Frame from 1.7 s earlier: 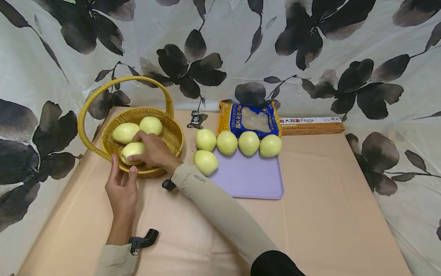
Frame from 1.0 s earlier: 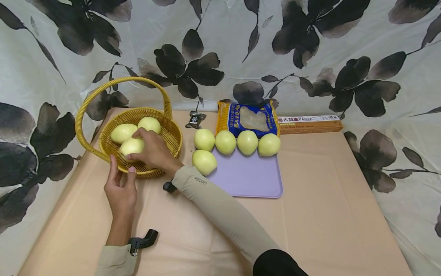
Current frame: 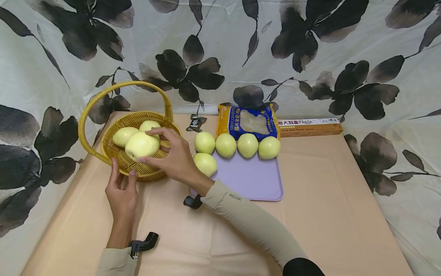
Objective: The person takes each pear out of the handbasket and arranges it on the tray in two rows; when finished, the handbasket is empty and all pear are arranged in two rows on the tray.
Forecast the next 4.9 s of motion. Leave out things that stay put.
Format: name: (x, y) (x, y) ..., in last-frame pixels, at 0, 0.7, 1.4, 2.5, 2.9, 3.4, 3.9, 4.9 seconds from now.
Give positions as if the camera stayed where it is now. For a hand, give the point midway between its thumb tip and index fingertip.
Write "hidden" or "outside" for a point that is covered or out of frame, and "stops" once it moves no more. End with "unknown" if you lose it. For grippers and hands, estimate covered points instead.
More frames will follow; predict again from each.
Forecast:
pale green pear: (142, 146) (196, 155) (228, 161) (228, 169) stops
right hand: (140, 147) (194, 158) (228, 163) (232, 171) (230, 171) (228, 168) (202, 156) (137, 139)

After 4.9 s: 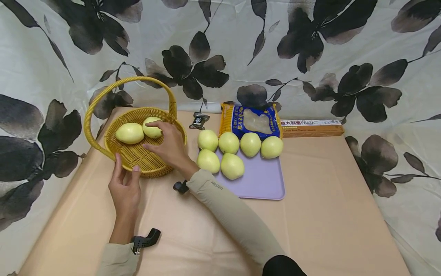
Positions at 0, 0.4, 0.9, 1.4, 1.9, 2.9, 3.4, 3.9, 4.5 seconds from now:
pale green pear: (153, 127) (153, 128) (152, 128) (152, 129) (152, 142) (171, 151) (207, 158) (244, 160) (254, 164)
right hand: (142, 135) (140, 128) (143, 128) (142, 129) (142, 143) (161, 152) (200, 158) (240, 159) (250, 164)

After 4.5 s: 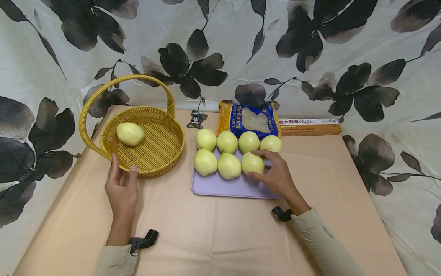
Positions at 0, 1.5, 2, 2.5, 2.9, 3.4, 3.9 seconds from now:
oblong pale green pear: (130, 133) (130, 133) (130, 133) (130, 133) (129, 134) (129, 136) (133, 154)
right hand: (249, 164) (188, 150) (146, 144) (127, 136) (123, 134) (122, 139) (128, 154)

